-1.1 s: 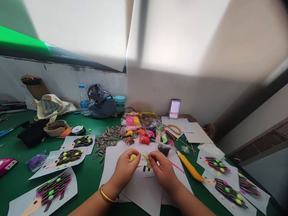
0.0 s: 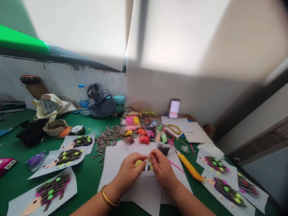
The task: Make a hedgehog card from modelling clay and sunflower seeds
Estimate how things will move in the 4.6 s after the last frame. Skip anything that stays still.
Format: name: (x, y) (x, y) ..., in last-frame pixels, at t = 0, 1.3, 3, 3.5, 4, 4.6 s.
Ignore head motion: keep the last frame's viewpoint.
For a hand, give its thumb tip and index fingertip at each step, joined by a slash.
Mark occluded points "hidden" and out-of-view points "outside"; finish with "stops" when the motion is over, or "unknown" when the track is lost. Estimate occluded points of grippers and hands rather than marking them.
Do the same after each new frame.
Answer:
pale yellow clay piece: (138, 163) (132, 155) hidden hidden hidden (146, 164)
small plastic bag of yellow clay: (150, 164) (158, 159) (175, 152) stops
left hand: (145, 161)/(148, 159) (140, 151)/(141, 150) (128, 157)/(138, 148) (144, 158)/(161, 162) (139, 162)/(152, 152) (145, 157)/(154, 152)
right hand: (151, 155)/(149, 159) (159, 148)/(152, 156) (126, 203)/(122, 169) (124, 206)/(121, 170) (122, 200)/(120, 170) (146, 164)/(144, 142)

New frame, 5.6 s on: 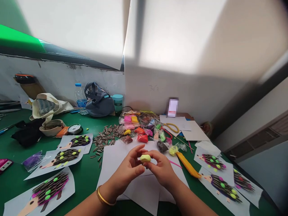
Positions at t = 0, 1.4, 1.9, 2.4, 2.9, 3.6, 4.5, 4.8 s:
left hand: (144, 164)/(145, 147) (142, 155)/(144, 157) (141, 154)/(143, 156) (143, 156)/(144, 160) (145, 161)/(146, 160) (146, 160)/(146, 158) (136, 151)/(141, 146) (140, 153)/(142, 155)
right hand: (143, 162)/(142, 159) (141, 166)/(139, 156) (140, 165)/(140, 163) (141, 165)/(142, 166) (143, 164)/(145, 170) (144, 163)/(143, 166) (144, 160)/(142, 161) (144, 162)/(141, 162)

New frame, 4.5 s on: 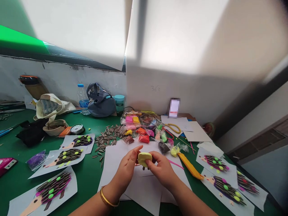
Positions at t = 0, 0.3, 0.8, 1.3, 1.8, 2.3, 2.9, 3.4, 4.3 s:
left hand: (138, 151)/(143, 146) (142, 153)/(143, 155) (141, 153)/(143, 151) (140, 152)/(145, 150) (144, 157)/(146, 154) (141, 155)/(144, 149) (149, 161)/(148, 156) (144, 154)/(148, 159) (146, 157)/(145, 158)

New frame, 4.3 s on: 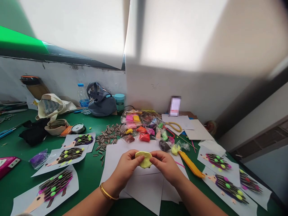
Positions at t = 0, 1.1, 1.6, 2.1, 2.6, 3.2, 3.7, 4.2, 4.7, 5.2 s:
left hand: (146, 156)/(145, 157) (148, 159)/(143, 154) (144, 153)/(146, 155) (147, 157)/(146, 159) (144, 154)/(146, 151) (145, 155)/(144, 156) (144, 154)/(145, 155) (144, 154)/(144, 148) (146, 158)/(145, 158) (145, 156)/(145, 157)
right hand: (148, 158)/(147, 159) (147, 161)/(146, 147) (147, 163)/(146, 150) (145, 161)/(148, 162) (144, 164)/(147, 163) (144, 164)/(143, 161) (148, 160)/(148, 160) (148, 163)/(147, 164) stops

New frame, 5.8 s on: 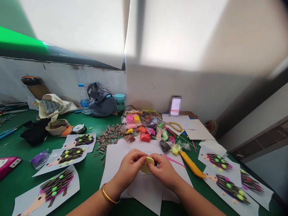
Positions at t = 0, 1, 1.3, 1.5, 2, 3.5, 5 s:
left hand: (146, 157)/(148, 157) (148, 159)/(147, 155) (147, 157)/(147, 158) (144, 155)/(146, 150) (147, 156)/(147, 154) (149, 161)/(145, 155) (146, 156)/(148, 155)
right hand: (149, 164)/(147, 166) (150, 157)/(149, 164) (150, 157)/(148, 164) (150, 155)/(149, 160) (153, 153)/(149, 158) (147, 160)/(148, 158) (150, 157)/(146, 150)

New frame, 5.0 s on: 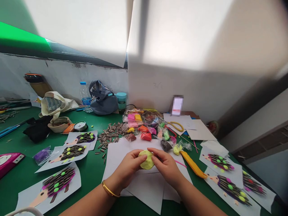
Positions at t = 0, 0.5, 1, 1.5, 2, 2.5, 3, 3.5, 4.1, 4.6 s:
pale yellow clay piece: (146, 160) (146, 163) (148, 169) (148, 171) (146, 163) (146, 163) (147, 157) (143, 157) (142, 155) (143, 157)
left hand: (148, 155)/(150, 154) (150, 158)/(150, 159) (152, 163)/(152, 163) (154, 165)/(156, 164) (150, 157)/(150, 157) (150, 157)/(149, 158) (144, 153)/(148, 151) (146, 151)/(147, 153) (143, 149)/(145, 152) (146, 151)/(147, 155)
right hand: (151, 156)/(147, 149) (155, 155)/(146, 150) (154, 158)/(144, 158) (152, 161)/(142, 159) (149, 160)/(146, 149) (149, 161)/(145, 152) (153, 155)/(150, 148) (152, 158)/(148, 150) stops

